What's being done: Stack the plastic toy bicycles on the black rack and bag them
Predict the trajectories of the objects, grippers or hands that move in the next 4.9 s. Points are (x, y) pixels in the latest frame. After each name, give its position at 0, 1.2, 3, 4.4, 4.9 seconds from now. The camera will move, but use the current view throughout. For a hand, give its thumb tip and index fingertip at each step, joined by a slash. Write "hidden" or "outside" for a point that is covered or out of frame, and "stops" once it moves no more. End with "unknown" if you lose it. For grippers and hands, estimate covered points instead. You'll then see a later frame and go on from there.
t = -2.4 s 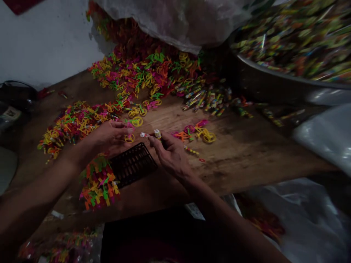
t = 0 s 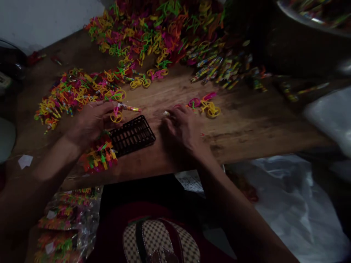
pink toy bicycle with yellow wheels: (116, 113) (123, 147) (113, 152) stops
orange toy bicycle with pink wheels: hidden hidden hidden (142, 100) (151, 93)
left hand: (122, 106)/(122, 109) (117, 151)/(113, 127) unknown
right hand: (163, 116)/(160, 113) (123, 150)/(118, 149) (78, 119)/(74, 124) (154, 92)/(153, 92) (163, 95)/(162, 95)

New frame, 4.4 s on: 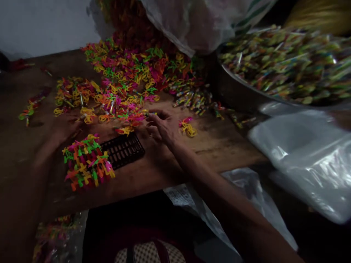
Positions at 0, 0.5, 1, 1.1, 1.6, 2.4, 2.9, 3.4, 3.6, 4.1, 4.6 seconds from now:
orange toy bicycle with pink wheels: (135, 119) (143, 113) (142, 113) (139, 117) (121, 136) (130, 144) (109, 143) (106, 147) (104, 148) hidden hidden
left hand: (83, 119)/(79, 122) (85, 115)/(75, 121) (80, 106)/(80, 111) (87, 105)/(88, 109) (129, 120)/(123, 120) (103, 136)/(98, 122) (99, 152)/(99, 135) (108, 162)/(101, 132) (101, 159)/(98, 132) (104, 145)/(106, 134) (104, 145)/(104, 130)
right hand: (147, 113)/(145, 113) (153, 116)/(152, 116) (158, 113)/(157, 114) (153, 121)/(152, 120) (132, 135)/(129, 131) (125, 146)/(123, 151) (107, 147)/(106, 152) (105, 149)/(106, 151) (105, 149)/(104, 151) (105, 150)/(103, 152) (117, 132)/(115, 134)

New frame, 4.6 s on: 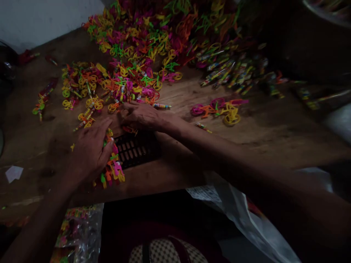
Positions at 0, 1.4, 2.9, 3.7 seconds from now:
red and yellow toy bicycle: (131, 129) (146, 158) (128, 161) (124, 165)
left hand: (113, 140)/(112, 121) (118, 150)/(118, 128) (130, 166)/(131, 142) (125, 160)/(122, 152)
right hand: (127, 123)/(125, 125) (145, 161)/(136, 157) (131, 164)/(125, 167) (126, 164)/(121, 162)

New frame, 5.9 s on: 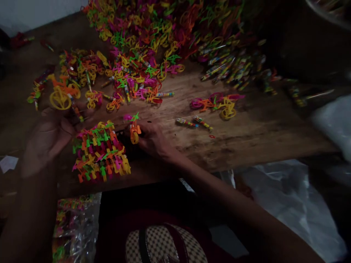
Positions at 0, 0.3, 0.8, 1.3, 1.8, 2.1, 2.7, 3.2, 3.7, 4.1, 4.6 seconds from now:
orange toy bicycle with green handlebars: (134, 129) (123, 129) (119, 136) (115, 134) hidden hidden hidden hidden hidden hidden hidden
orange toy bicycle with yellow wheels: (64, 92) (55, 90) (74, 93) (72, 96) (137, 89) (143, 98) (146, 134) (148, 146) (133, 155) (128, 157) (129, 158)
left hand: (72, 102)/(66, 93) (67, 100)/(67, 100) (79, 104)/(89, 109) (91, 110)/(85, 113) (128, 108)/(123, 107) (120, 111)/(122, 105) (123, 128)/(127, 123) (125, 126)/(126, 118) (121, 135)/(128, 118) (121, 135)/(127, 122) (130, 155)/(131, 149)
right hand: (130, 134)/(126, 138) (122, 132)/(117, 135) (122, 135)/(117, 138) (127, 132)/(119, 134) (120, 101)/(112, 104) (132, 112)/(134, 124) (151, 141)/(140, 142) (139, 151)/(140, 155) (131, 155)/(128, 157) (129, 157)/(124, 156) (129, 156)/(126, 158)

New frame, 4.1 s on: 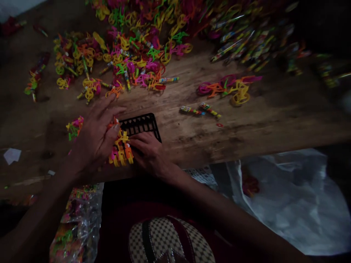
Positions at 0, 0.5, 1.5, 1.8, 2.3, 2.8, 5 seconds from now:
orange toy bicycle with red wheels: (156, 85) (156, 85) (156, 84) (145, 102) (127, 118) (125, 119) (118, 126)
orange, pink and yellow toy bicycle: (115, 91) (115, 91) (115, 91) (115, 91) (115, 91) (115, 91) (155, 108)
left hand: (118, 125)/(125, 111) (129, 146)/(130, 139) (127, 149)/(136, 134) (111, 114)/(115, 102) (112, 112)/(117, 105) (114, 110)/(118, 105) (104, 91)/(90, 99)
right hand: (128, 148)/(123, 148) (128, 147)/(126, 149) (164, 94)/(164, 96) (142, 115)/(141, 116) (125, 124)/(120, 125) (126, 123)/(121, 126) (162, 115)/(161, 115)

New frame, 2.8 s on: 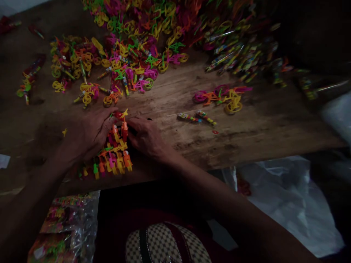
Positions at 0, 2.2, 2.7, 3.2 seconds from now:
orange toy bicycle with red wheels: (123, 125) (116, 131) stops
orange, pink and yellow toy bicycle: (112, 97) (154, 114) (161, 112) (158, 130)
pink toy bicycle with yellow wheels: (89, 93) (95, 94) (100, 90) hidden
left hand: (114, 116)/(117, 110) (103, 96)/(88, 103) (107, 99)/(92, 105) unknown
right hand: (125, 128)/(120, 132) (161, 122)/(159, 121) (168, 118)/(166, 114) (161, 137)/(156, 132)

